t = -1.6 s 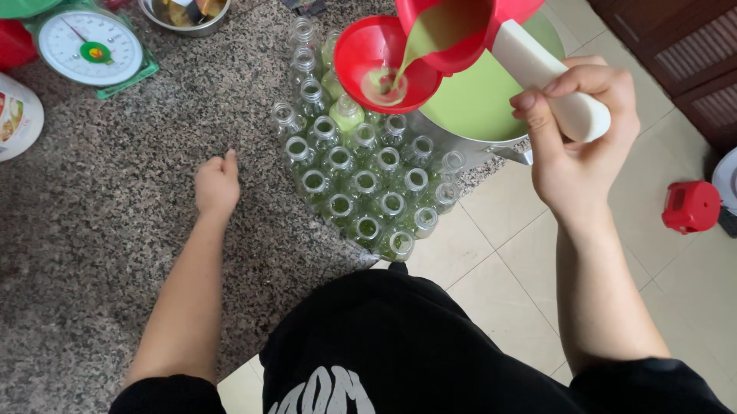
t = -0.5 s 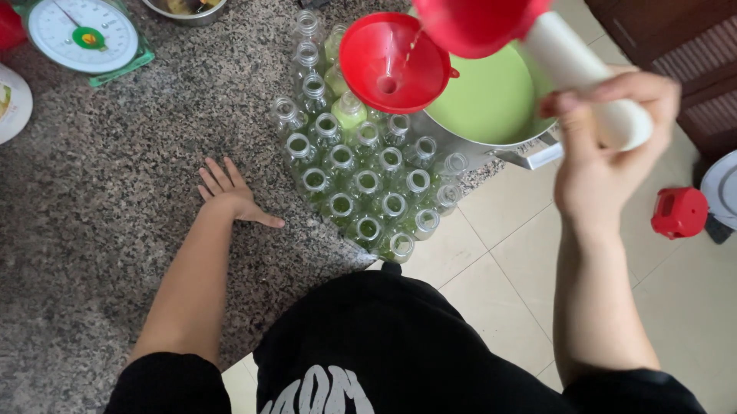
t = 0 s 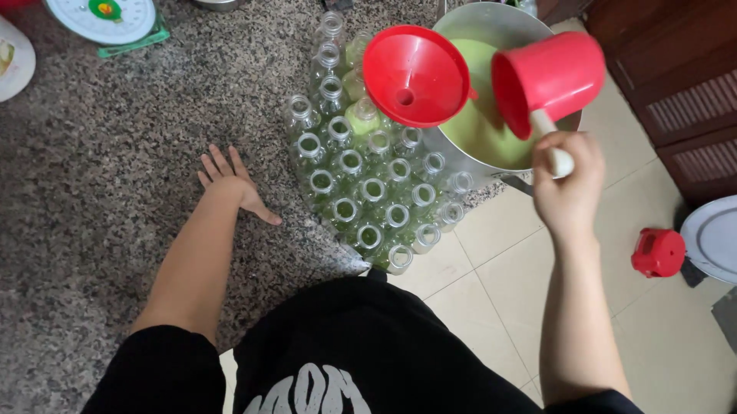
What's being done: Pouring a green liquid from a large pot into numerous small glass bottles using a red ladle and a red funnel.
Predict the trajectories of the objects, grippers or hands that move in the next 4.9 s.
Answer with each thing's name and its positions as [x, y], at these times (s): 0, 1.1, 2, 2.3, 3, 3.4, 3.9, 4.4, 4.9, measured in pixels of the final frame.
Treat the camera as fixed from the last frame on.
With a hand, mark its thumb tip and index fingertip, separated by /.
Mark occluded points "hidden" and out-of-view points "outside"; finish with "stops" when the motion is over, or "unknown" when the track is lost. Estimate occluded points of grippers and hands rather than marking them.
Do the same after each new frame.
red ladle with white handle: [548, 80] [594, 52] [555, 51] [553, 51] [554, 49] [557, 47] [561, 45] stops
right hand: [548, 151]/[549, 152] [702, 129]/[714, 137] [666, 119]/[691, 120] [666, 115]/[694, 119] [668, 114]/[693, 118] [669, 113]/[697, 119] [669, 118]/[700, 118] stops

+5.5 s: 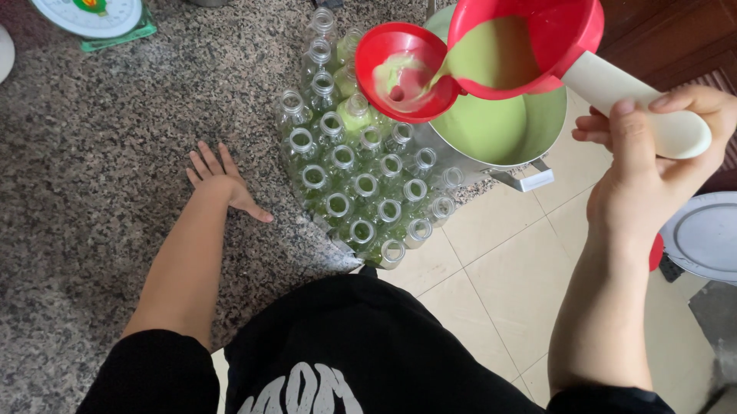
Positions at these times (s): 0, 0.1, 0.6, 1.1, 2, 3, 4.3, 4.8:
red ladle with white handle: [534, 44] [532, 45] [526, 48] [522, 48] [517, 46] [516, 46] [590, 96] [584, 96]
red plastic funnel: [407, 72] [407, 72] [407, 72] [407, 72] [407, 72] [407, 72] [417, 70] [417, 59]
left hand: [270, 218]/[221, 148] [270, 218]/[221, 148] [270, 217]/[220, 148] [269, 217]/[221, 148] [270, 217]/[221, 147] [270, 218]/[221, 147] [356, 51]/[360, 43] [348, 43]/[360, 40]
right hand: [629, 119]/[663, 113] [624, 113]/[659, 114] [613, 110]/[650, 115] [609, 113]/[643, 112] [604, 107]/[636, 114] [606, 107]/[641, 113] [706, 177]/[712, 180] [705, 174]/[708, 179]

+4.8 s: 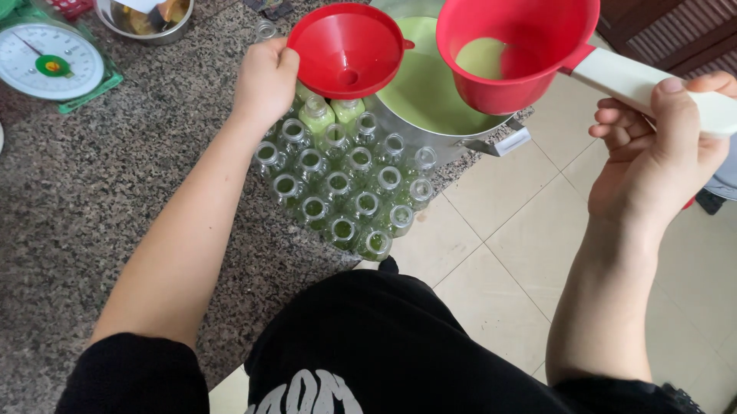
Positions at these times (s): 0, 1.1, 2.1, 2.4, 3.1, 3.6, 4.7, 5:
red ladle with white handle: [527, 48] [539, 43] [470, 37] [461, 38] [451, 44] [432, 49] [414, 39] [419, 40]
red plastic funnel: [346, 52] [355, 69] [369, 97] stops
left hand: [288, 51]/[302, 45] [295, 72]/[312, 75] [192, 156]/[171, 146] [247, 212]/[199, 173] [249, 211]/[205, 173] stops
right hand: [667, 101]/[672, 106] [674, 97]/[669, 90] [566, 97]/[604, 96] [557, 104]/[590, 98] [535, 108]/[568, 106] [503, 109]/[534, 110] [479, 120]/[499, 120] [482, 127]/[502, 126]

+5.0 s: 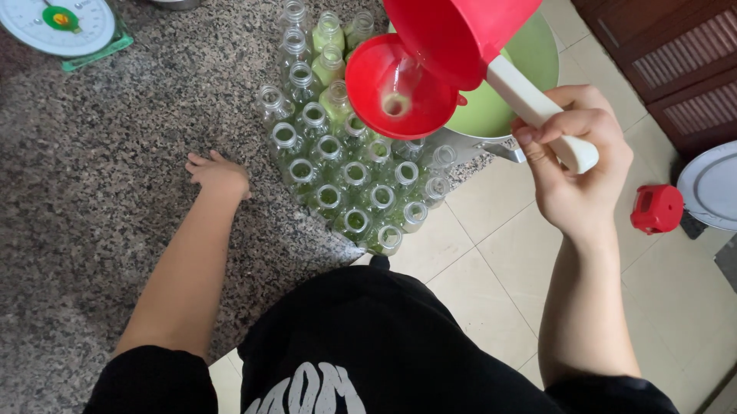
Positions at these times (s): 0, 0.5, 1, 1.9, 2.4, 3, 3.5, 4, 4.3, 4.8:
red ladle with white handle: [468, 32] [534, 35] [481, 89] [542, 19] [517, 36] stops
right hand: [519, 129]/[542, 130] [566, 97]/[591, 93] [510, 112]/[519, 110] [672, 94]/[690, 92] [635, 99]/[671, 95] [636, 101]/[668, 96] [638, 106]/[670, 96] [641, 109]/[678, 98] stops

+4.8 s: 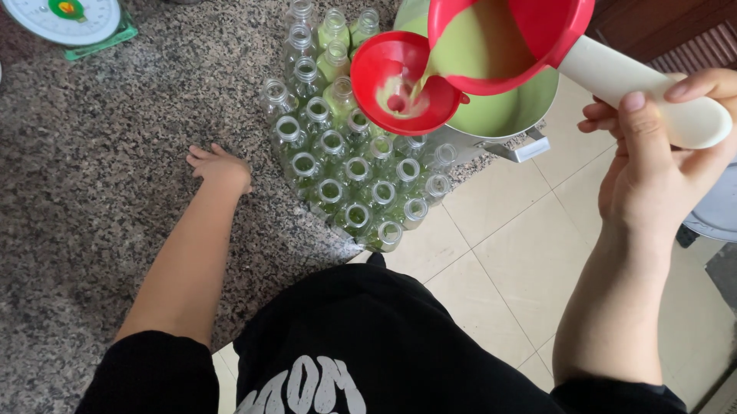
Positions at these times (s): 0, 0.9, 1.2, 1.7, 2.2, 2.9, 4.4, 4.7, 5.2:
red ladle with white handle: [521, 38] [516, 39] [513, 39] [510, 41] [506, 40] [501, 40] [493, 40] [493, 41] [552, 46]
left hand: [250, 189]/[211, 145] [249, 189]/[211, 145] [249, 189]/[212, 144] [250, 188]/[211, 145] [248, 189]/[212, 145] [248, 189]/[211, 145] [250, 187]/[212, 144] [250, 188]/[210, 144] [206, 82]/[200, 90]
right hand: [637, 112]/[672, 102] [631, 108]/[666, 103] [627, 107]/[663, 103] [623, 109]/[658, 104] [619, 107]/[657, 103] [611, 108]/[652, 102] [602, 111]/[641, 103] [601, 111]/[641, 103] [675, 114]/[673, 111]

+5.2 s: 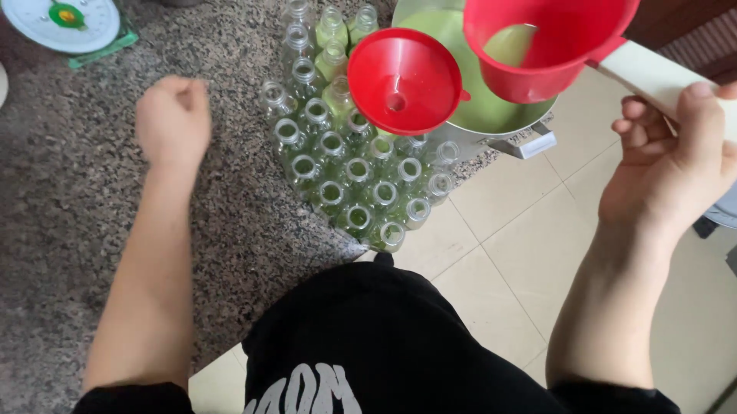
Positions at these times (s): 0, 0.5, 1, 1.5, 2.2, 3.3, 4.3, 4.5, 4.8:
red ladle with white handle: [557, 39] [555, 62] [567, 68] [557, 68] [538, 56] [461, 43] [440, 38] [483, 30] [529, 41]
red plastic funnel: [404, 82] [409, 78] [404, 59] [397, 59] [362, 75] [370, 91] stops
left hand: [206, 87]/[200, 95] [356, 63]/[361, 75] [341, 54]/[355, 77] [335, 58]/[353, 76] [300, 73]/[317, 86] [258, 202]/[212, 148] [260, 201]/[215, 151] stops
right hand: [690, 108]/[687, 105] [680, 124]/[689, 136] [688, 125]/[700, 134] [678, 123]/[687, 133] [658, 120]/[674, 114] [539, 133]/[577, 124] [517, 149]/[545, 149] [571, 119]/[613, 120] [576, 84]/[597, 82]

